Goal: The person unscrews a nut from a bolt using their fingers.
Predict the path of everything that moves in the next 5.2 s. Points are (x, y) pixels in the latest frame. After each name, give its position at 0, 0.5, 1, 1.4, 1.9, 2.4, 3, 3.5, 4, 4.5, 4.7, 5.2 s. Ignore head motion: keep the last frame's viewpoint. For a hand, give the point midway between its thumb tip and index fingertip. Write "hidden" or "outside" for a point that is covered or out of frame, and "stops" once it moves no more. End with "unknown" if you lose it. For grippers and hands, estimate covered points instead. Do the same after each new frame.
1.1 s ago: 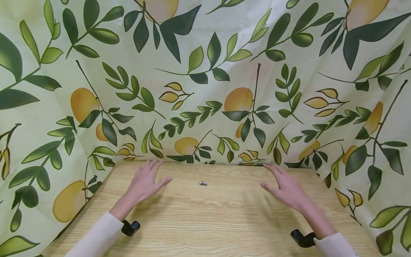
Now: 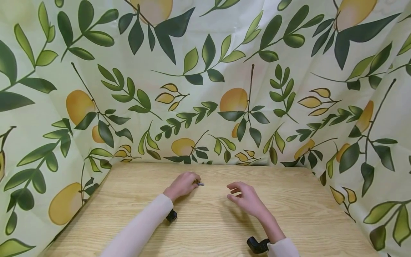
small silver bolt: (200, 184) (201, 184) (206, 184) (211, 191) (210, 195) (212, 198) (212, 195) (212, 196) (212, 196) (215, 194) (212, 197) (212, 197)
small silver nut: (200, 184) (202, 185) (204, 185) (209, 191) (211, 195) stops
left hand: (200, 186) (202, 186) (206, 187) (211, 195) (213, 197) stops
right hand: (230, 193) (228, 194) (225, 191) (217, 190) (213, 196) stops

